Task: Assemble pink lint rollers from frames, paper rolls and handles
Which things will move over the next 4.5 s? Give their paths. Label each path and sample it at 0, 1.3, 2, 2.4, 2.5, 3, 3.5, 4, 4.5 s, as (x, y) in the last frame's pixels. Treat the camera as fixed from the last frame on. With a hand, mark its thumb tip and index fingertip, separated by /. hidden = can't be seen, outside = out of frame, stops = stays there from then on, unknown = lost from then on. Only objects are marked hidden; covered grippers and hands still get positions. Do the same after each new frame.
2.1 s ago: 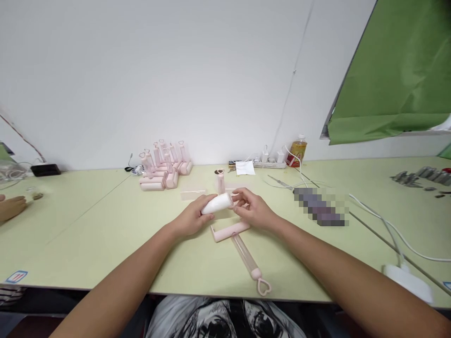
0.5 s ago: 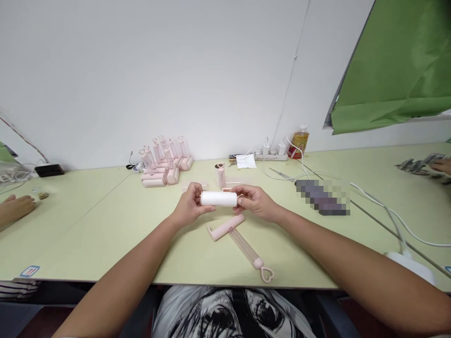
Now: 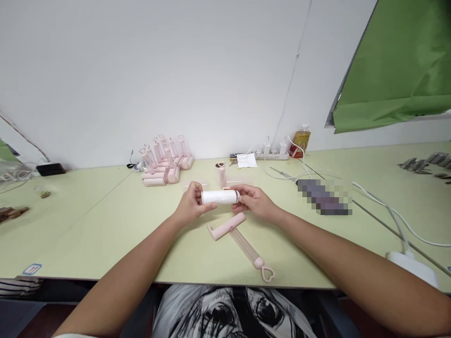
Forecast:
white paper roll: (219, 196) (228, 189) (226, 189) (206, 186) (194, 189) (171, 203) (173, 183) stops
round pink end cap: (238, 196) (243, 184) (243, 185) (244, 191) (244, 190) (244, 194) (243, 193) (232, 203) (210, 199)
left hand: (216, 205)/(201, 194) (209, 199)/(204, 200) (210, 204)/(212, 189) (199, 186)/(197, 179) (188, 181)/(184, 175) (180, 197)/(175, 192) (178, 183)/(171, 175) (224, 210)/(227, 203) (210, 200)/(211, 200)
right hand: (236, 199)/(229, 190) (239, 187)/(244, 190) (239, 188)/(243, 191) (236, 194)/(234, 189) (237, 195)/(235, 190) (238, 197)/(235, 194) (238, 198)/(235, 192) (237, 218)/(222, 191) (233, 216)/(221, 191)

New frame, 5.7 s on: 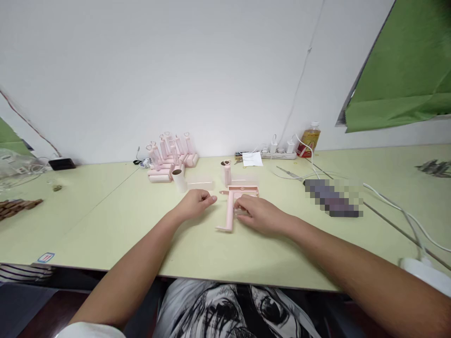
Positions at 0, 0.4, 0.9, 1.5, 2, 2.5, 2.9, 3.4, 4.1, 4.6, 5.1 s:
pink roller frame: (229, 211) (224, 207) (216, 210) (197, 190) (199, 190) (197, 192) (205, 194) (206, 195) (199, 193) stops
clear handle tube: (239, 212) (235, 207) (233, 209) (233, 208) (230, 210) (230, 211) (230, 211) (231, 210) (232, 211) (224, 200) (226, 209)
pink heart-shaped handle cap: hidden hidden hidden hidden hidden hidden hidden hidden hidden (242, 200) (235, 208)
left hand: (217, 197)/(209, 207) (229, 201)/(232, 208) (218, 207)/(223, 204) (194, 190)/(194, 192) (196, 188)/(195, 192) (195, 191)/(194, 193) (203, 195)/(201, 199) (211, 198)/(204, 198) (233, 216)/(234, 208) (216, 201)/(213, 200) (232, 214)/(230, 208)
right hand: (240, 216)/(240, 214) (234, 215)/(234, 204) (234, 217)/(243, 216) (234, 219)/(244, 218) (234, 222)/(239, 220) (234, 223)/(240, 221) (234, 223)/(241, 221) (234, 222)/(240, 221) (233, 221)/(242, 220) (237, 197)/(248, 210) (234, 208)/(244, 222)

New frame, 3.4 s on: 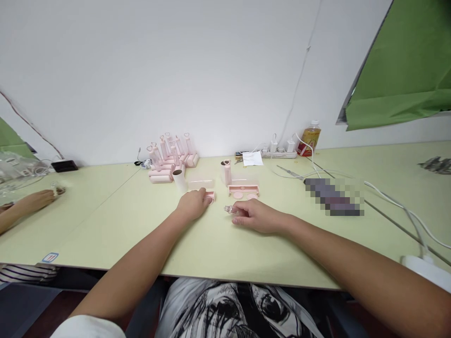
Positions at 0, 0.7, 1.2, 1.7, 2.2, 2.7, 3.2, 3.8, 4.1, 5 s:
clear handle tube: (230, 209) (232, 210) (224, 199) (226, 208) (179, 171) (166, 171) (166, 191) (175, 187) (177, 183) (179, 183)
pink heart-shaped handle cap: hidden hidden (242, 199) (234, 207) (241, 195) (235, 212) stops
left hand: (211, 198)/(204, 197) (233, 215)/(234, 208) (216, 200)/(213, 200) (232, 213)/(230, 207) (189, 172)/(191, 177) (172, 176)/(169, 168) (166, 191)/(163, 185) (178, 194)/(174, 190) (180, 192)/(178, 188) (231, 221)/(231, 218)
right hand: (234, 222)/(240, 220) (233, 220)/(242, 219) (237, 197)/(247, 209) (234, 207)/(244, 221) (239, 199)/(246, 216) (231, 216)/(244, 225) (231, 217)/(244, 225) (230, 217)/(244, 225) (231, 217)/(243, 225) (229, 217)/(240, 223)

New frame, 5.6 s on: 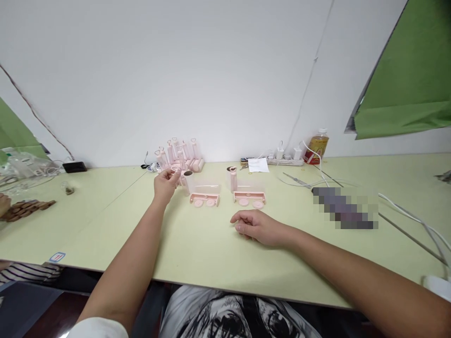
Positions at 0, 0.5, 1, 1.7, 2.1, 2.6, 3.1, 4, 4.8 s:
white paper roll: (190, 181) (190, 181) (190, 181) (190, 181) (190, 181) (190, 181) (192, 174) (194, 165) (251, 207)
left hand: (180, 171)/(176, 174) (184, 174)/(177, 173) (213, 206)/(210, 208) (219, 202)/(213, 204) (218, 199)/(213, 202) (225, 209)/(223, 212) (199, 176)/(199, 177) (194, 163)/(191, 156) (221, 201)/(215, 205)
right hand: (235, 226)/(232, 227) (235, 227)/(232, 228) (234, 228)/(232, 229) (235, 228)/(233, 228) (235, 228)/(233, 227) (236, 227)/(234, 227) (237, 227)/(234, 227) (238, 227)/(234, 227) (248, 203)/(245, 203)

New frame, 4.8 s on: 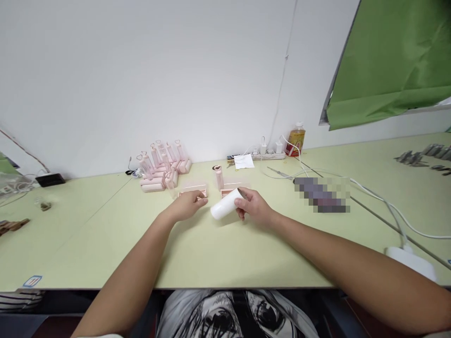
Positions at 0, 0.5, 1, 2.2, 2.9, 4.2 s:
white paper roll: (226, 205) (230, 214) (239, 218) (236, 222) (238, 217) (230, 211)
round pink end cap: hidden hidden (209, 215) (222, 212) (226, 203) (238, 196)
round pink end cap: (188, 204) (188, 204) (188, 204) (188, 204) hidden (197, 201)
left hand: (208, 201)/(203, 206) (205, 218)/(204, 220) (209, 224)/(211, 215) (236, 226)/(217, 212) (225, 212)/(211, 182) (197, 207)/(194, 204)
right hand: (233, 200)/(231, 201) (232, 204)/(232, 206) (227, 211)/(227, 208) (223, 226)/(221, 219) (224, 214)/(226, 211) (229, 203)/(233, 196)

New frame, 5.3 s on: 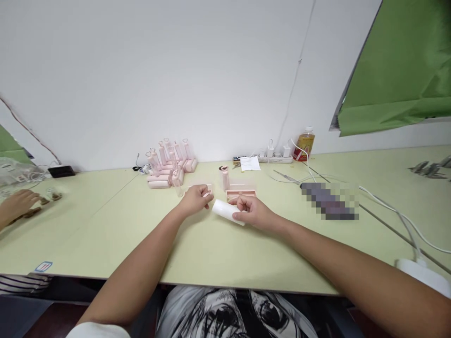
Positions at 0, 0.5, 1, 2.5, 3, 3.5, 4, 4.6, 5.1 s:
white paper roll: (228, 212) (231, 207) (233, 208) (236, 198) (240, 198) (242, 197) (246, 189) (236, 198) (234, 203)
pink roller frame: (195, 194) (195, 194) (195, 194) hidden (202, 193) (208, 207) (217, 202) (220, 202) (220, 205)
round pink end cap: (209, 193) (213, 194) (218, 199) (223, 192) (231, 186) hidden hidden hidden hidden
left hand: (213, 197)/(204, 199) (222, 196)/(207, 200) (223, 202)/(211, 204) (210, 190)/(207, 173) (199, 199)/(199, 192) (208, 215)/(204, 212) (223, 208)/(218, 206) (227, 193)/(226, 190) (223, 199)/(226, 188)
right hand: (232, 216)/(243, 211) (235, 213)/(233, 203) (235, 215)/(229, 201) (235, 209)/(230, 189) (239, 200)/(240, 180) (241, 194)/(242, 180) (248, 187)/(251, 176) (238, 196)/(238, 183) (234, 201)/(234, 186)

